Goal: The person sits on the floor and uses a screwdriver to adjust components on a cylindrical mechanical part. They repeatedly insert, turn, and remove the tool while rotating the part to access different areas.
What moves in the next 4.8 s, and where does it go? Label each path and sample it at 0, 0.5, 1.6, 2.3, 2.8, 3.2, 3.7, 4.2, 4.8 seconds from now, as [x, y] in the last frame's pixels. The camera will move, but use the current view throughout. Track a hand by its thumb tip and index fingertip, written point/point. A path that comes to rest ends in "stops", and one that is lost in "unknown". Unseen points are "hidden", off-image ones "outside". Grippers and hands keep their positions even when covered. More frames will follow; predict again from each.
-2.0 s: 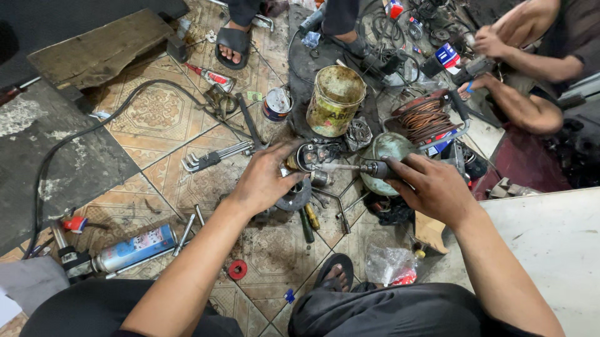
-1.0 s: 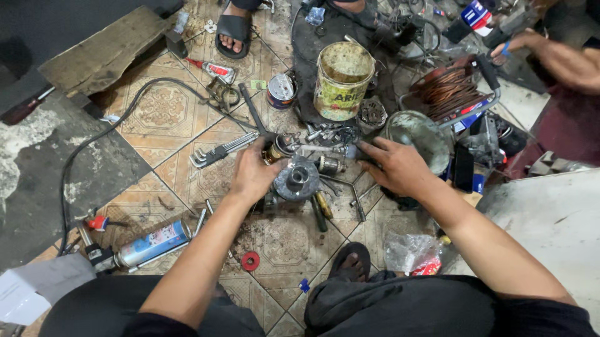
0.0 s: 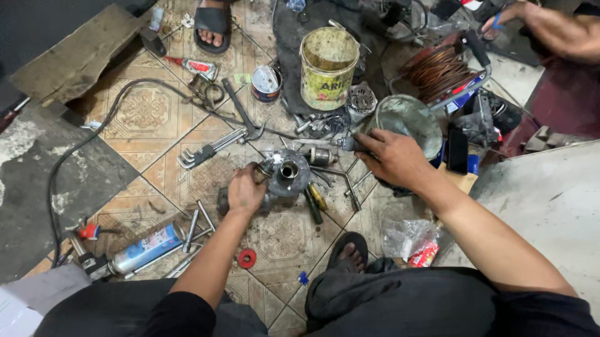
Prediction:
cylindrical brass solenoid with black cap: [262, 171] [262, 151] [265, 186] [268, 201] [262, 198] [266, 205] [271, 221] [258, 206] [272, 154]
screwdriver-like tool with blue-gray handle: [346, 143] [366, 141] [347, 172] [346, 182] [355, 169] [352, 171] [350, 183] [334, 180] [358, 133]
left hand: [276, 172]/[261, 152] [277, 163]/[261, 134] [258, 207]/[259, 170] [263, 221]/[267, 183] [256, 216]/[258, 180] [262, 229]/[267, 190] [266, 245]/[273, 207] [254, 226]/[257, 194] [283, 159]/[272, 129]
right hand: [337, 148]/[334, 122] [349, 147]/[350, 116] [376, 171]/[358, 154] [368, 184]/[353, 163] [375, 175]/[367, 151] [370, 177]/[361, 154] [379, 181]/[359, 166] [354, 185]/[345, 166] [361, 136]/[351, 108]

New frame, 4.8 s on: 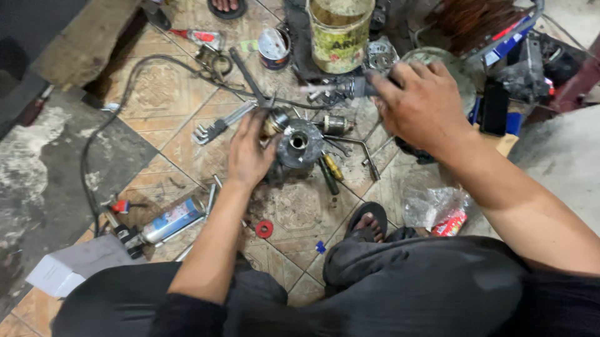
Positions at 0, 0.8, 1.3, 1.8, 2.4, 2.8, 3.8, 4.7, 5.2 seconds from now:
cylindrical brass solenoid with black cap: [274, 123] [271, 151] [242, 131] [239, 154] [275, 176] [294, 186] [224, 160] [222, 170] [227, 160]
screwdriver-like tool with blue-gray handle: [350, 88] [401, 108] [377, 145] [306, 140] [268, 142] [268, 142] [268, 142] [312, 124] [327, 170]
left hand: [286, 127]/[271, 95] [288, 123]/[273, 115] [252, 120]/[249, 113] [255, 152]/[249, 140] [282, 197]/[271, 158] [287, 209]/[284, 174] [235, 165]/[236, 147] [229, 196]/[225, 148] [242, 178]/[218, 138]
right hand: [367, 95]/[353, 62] [388, 120]/[391, 99] [360, 157]/[360, 135] [296, 146]/[310, 126] [286, 159]/[283, 134] [295, 205]/[288, 183] [300, 121]/[308, 91] [334, 140]/[324, 126] [364, 189]/[357, 167]

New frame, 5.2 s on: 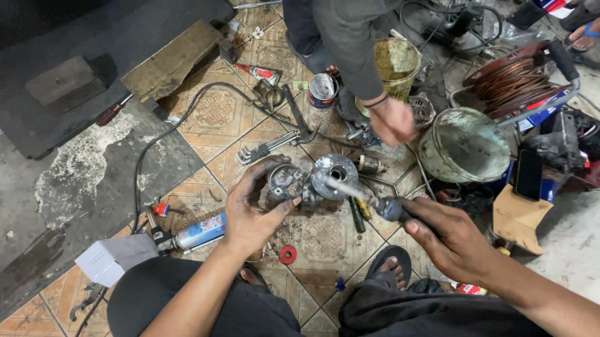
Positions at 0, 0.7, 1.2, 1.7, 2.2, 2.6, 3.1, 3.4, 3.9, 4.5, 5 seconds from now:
cylindrical brass solenoid with black cap: [284, 184] [278, 189] [284, 194] [284, 193] [285, 197] [273, 197] [273, 202] [275, 201] [270, 210] stops
screwdriver-like tool with blue-gray handle: [383, 206] [361, 207] [368, 211] [368, 210] [374, 208] [362, 213] [359, 217] [360, 217] [363, 220] [365, 219] [375, 218]
left hand: [295, 203]/[280, 164] [289, 203]/[269, 170] [287, 209]/[275, 174] [286, 208]/[275, 173] [285, 214]/[277, 176] [288, 208]/[269, 173] [288, 214]/[266, 181] [289, 214]/[267, 181] [292, 223]/[258, 188] [282, 217]/[257, 191] [281, 212]/[259, 186]
right hand: [404, 230]/[398, 209] [385, 231]/[390, 209] [390, 236]/[391, 209] [389, 234]/[391, 207] [390, 232]/[392, 204] [384, 241]/[386, 212] [384, 242]/[385, 215] [384, 239]/[385, 214] [384, 246]/[387, 216] [385, 246]/[387, 214] [391, 242]/[393, 213]

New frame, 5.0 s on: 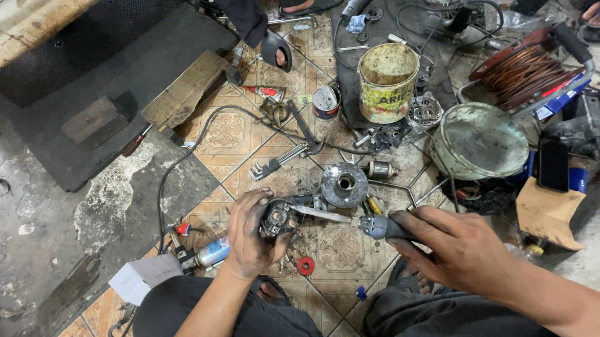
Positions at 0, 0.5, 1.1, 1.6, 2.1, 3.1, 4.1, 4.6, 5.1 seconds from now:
cylindrical brass solenoid with black cap: [276, 220] [295, 213] [308, 234] [306, 230] [306, 235] [314, 241] [316, 236] [317, 235] [321, 240]
screwdriver-like tool with blue-gray handle: [371, 225] [386, 216] [396, 222] [392, 218] [391, 223] [402, 230] [400, 228] [399, 223] [403, 225]
left hand: [289, 224]/[263, 202] [293, 228]/[287, 195] [313, 251]/[308, 211] [313, 247]/[310, 210] [313, 251]/[307, 211] [322, 254]/[313, 216] [325, 250]/[314, 211] [325, 247]/[318, 208] [330, 254]/[322, 216]
right hand: [400, 246]/[398, 217] [422, 238]/[406, 209] [420, 235]/[416, 212] [415, 232]/[410, 208] [417, 234]/[410, 209] [427, 245]/[422, 220] [441, 244]/[423, 215] [424, 235]/[422, 214] [430, 238]/[427, 211]

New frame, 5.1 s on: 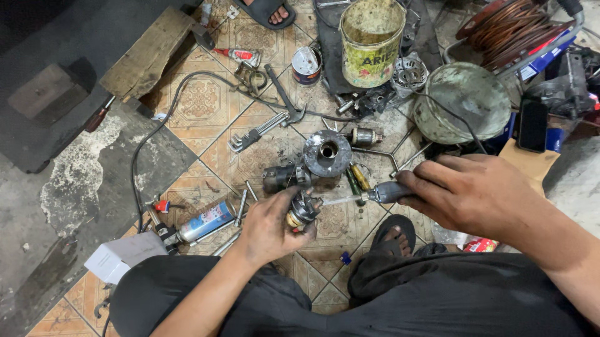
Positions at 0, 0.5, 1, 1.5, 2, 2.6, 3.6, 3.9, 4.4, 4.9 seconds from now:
cylindrical brass solenoid with black cap: [300, 212] [295, 205] [275, 206] [279, 192] [289, 189] [300, 212] [311, 222] [312, 219] [309, 219] [309, 202]
screwdriver-like tool with blue-gray handle: [382, 193] [380, 194] [365, 212] [361, 197] [363, 186] [380, 194] [386, 206] [389, 197] [386, 201] [386, 182]
left hand: [310, 225]/[300, 187] [305, 220]/[299, 182] [285, 211]/[275, 183] [293, 200]/[270, 163] [294, 205]/[277, 169] [309, 221]/[296, 192] [318, 237]/[308, 215] [325, 232]/[306, 192] [318, 233]/[316, 207] [317, 217]/[311, 183]
right hand: [408, 204]/[406, 178] [421, 206]/[401, 180] [423, 235]/[398, 204] [394, 222]/[391, 191] [379, 196]/[384, 181] [404, 206]/[403, 184] [419, 219]/[400, 188] [413, 207]/[403, 181] [413, 213]/[402, 183] [409, 192]/[406, 169]

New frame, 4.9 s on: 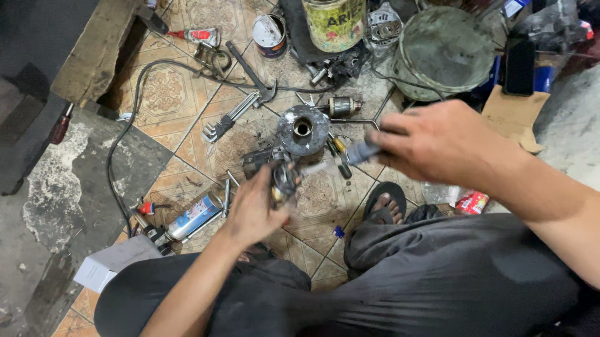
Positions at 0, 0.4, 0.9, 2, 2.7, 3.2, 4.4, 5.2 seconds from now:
cylindrical brass solenoid with black cap: [282, 184] [301, 154] hidden [303, 205] [326, 208] [316, 203] [244, 159] [267, 167]
screwdriver-like tool with blue-gray handle: [355, 154] [366, 128] [383, 112] [341, 129] [329, 157] [334, 170] [347, 146] [359, 148]
left hand: [293, 199]/[283, 164] [312, 158]/[294, 122] [304, 143]/[296, 121] [287, 207]/[312, 192] [343, 226]/[330, 204] [334, 220]/[313, 181] [267, 181]/[215, 138] [267, 189]/[248, 145]
right hand: [381, 161]/[374, 136] [382, 133]/[382, 114] [395, 116]/[398, 88] [348, 195]/[337, 143] [341, 220]/[329, 177] [345, 211]/[328, 164] [371, 154]/[360, 137] [392, 155]/[378, 135]

